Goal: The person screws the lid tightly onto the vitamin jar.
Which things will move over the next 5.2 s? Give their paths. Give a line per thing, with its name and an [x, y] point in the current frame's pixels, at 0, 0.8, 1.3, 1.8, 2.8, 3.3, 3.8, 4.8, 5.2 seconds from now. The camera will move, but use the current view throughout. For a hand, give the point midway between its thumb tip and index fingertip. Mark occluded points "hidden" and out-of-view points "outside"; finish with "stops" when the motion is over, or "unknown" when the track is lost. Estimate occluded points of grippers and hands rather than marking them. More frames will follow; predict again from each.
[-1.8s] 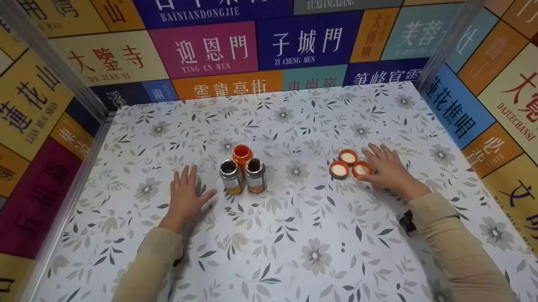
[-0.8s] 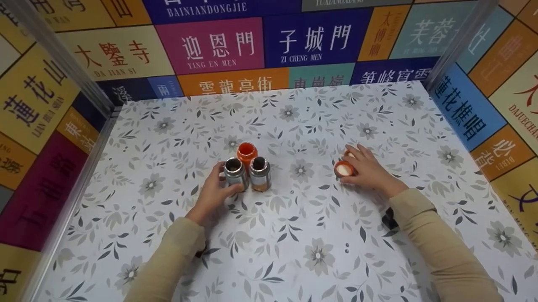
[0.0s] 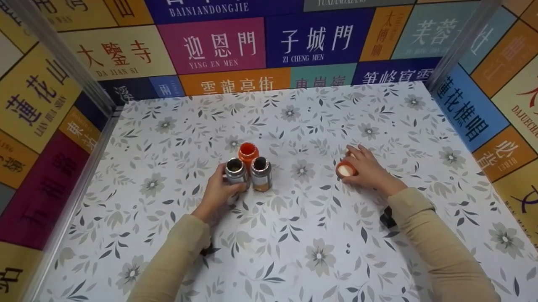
silver vitamin jar: [237, 174] [245, 189] [270, 196] [292, 191] [298, 182] [298, 182] [297, 183] stops
gray lid with orange inside: [345, 170] [343, 170] [341, 170] [330, 173] [323, 173] [320, 172] [308, 169] [300, 174] [300, 174]
left hand: [246, 171] [254, 186] [277, 193] [298, 189] [305, 180] stops
right hand: [348, 167] [346, 167] [344, 167] [333, 170] [324, 170] [320, 168] [309, 166] [299, 171] [299, 171]

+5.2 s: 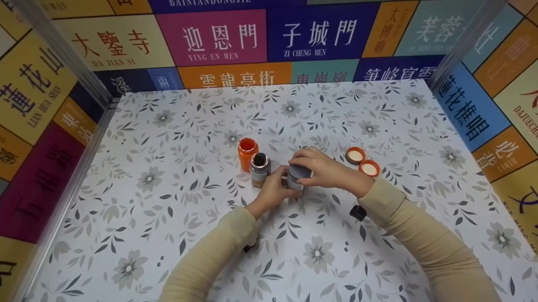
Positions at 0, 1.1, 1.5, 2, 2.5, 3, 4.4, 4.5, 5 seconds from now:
right hand: [299, 168] [305, 163] [304, 164] [302, 164] [306, 164] [307, 167] [311, 168] [310, 168] [300, 166]

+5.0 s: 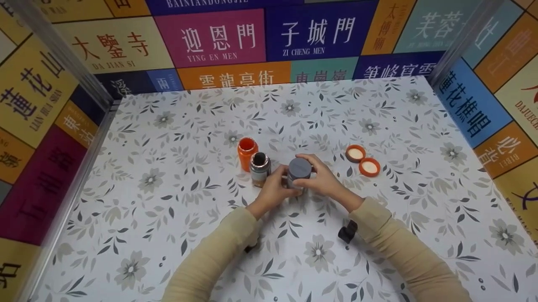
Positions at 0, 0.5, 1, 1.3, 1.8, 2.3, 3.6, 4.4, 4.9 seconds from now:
right hand: [300, 165] [305, 165] [311, 167] [304, 165] [304, 166] [312, 167] [312, 167] [306, 165] [304, 164]

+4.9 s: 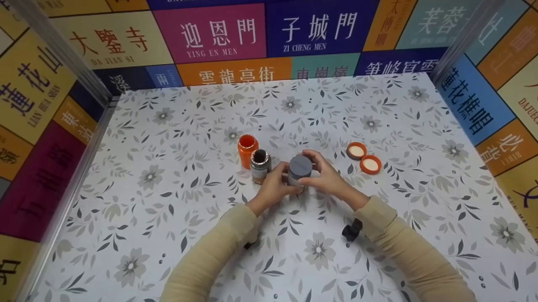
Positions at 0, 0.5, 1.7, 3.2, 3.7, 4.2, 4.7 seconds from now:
silver vitamin jar: [295, 180] [296, 181] [296, 181] [295, 180] [296, 185] [273, 197] [246, 192]
gray lid with orange inside: [300, 166] [301, 166] [300, 166] [301, 166] [298, 172] [275, 184] [244, 179]
left hand: [303, 175] [303, 175] [304, 176] [303, 176] [302, 181] [281, 190] [253, 186]
right hand: [305, 161] [304, 161] [304, 162] [304, 162] [321, 158] [333, 158] [339, 157]

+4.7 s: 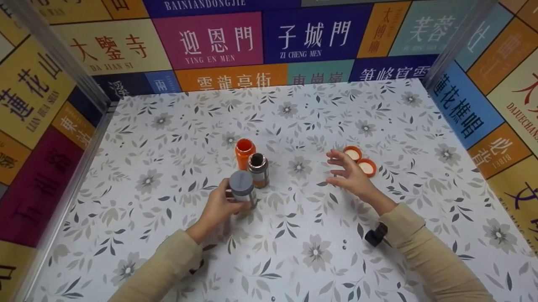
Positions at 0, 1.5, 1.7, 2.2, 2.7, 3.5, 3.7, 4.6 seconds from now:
silver vitamin jar: [244, 195] [221, 169] stops
silver vitamin jar: [259, 170] [259, 170] [259, 170] [259, 170] [259, 170] [257, 170] [258, 170] [277, 176]
gray lid with orange inside: [241, 182] [216, 155] stops
left hand: [250, 189] [226, 163] [226, 164] [229, 178] [251, 171] [265, 167] [266, 167] [283, 175]
right hand: [334, 161] [335, 161] [335, 161] [333, 162] [334, 164] [335, 162] [335, 162] [358, 146]

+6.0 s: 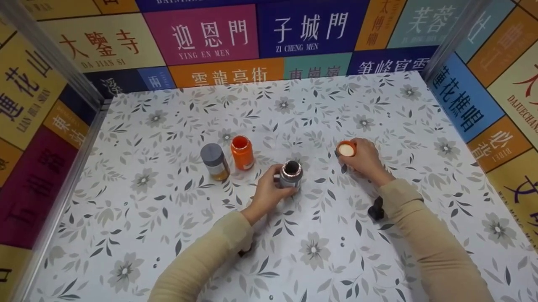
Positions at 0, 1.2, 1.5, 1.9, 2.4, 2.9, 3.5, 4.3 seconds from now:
gray lid with orange inside: [346, 150] [314, 167] [312, 165] [309, 162] [301, 162] [293, 167] stops
right hand: [351, 147] [317, 164] [314, 160] [312, 158] [304, 158] [293, 164] stops

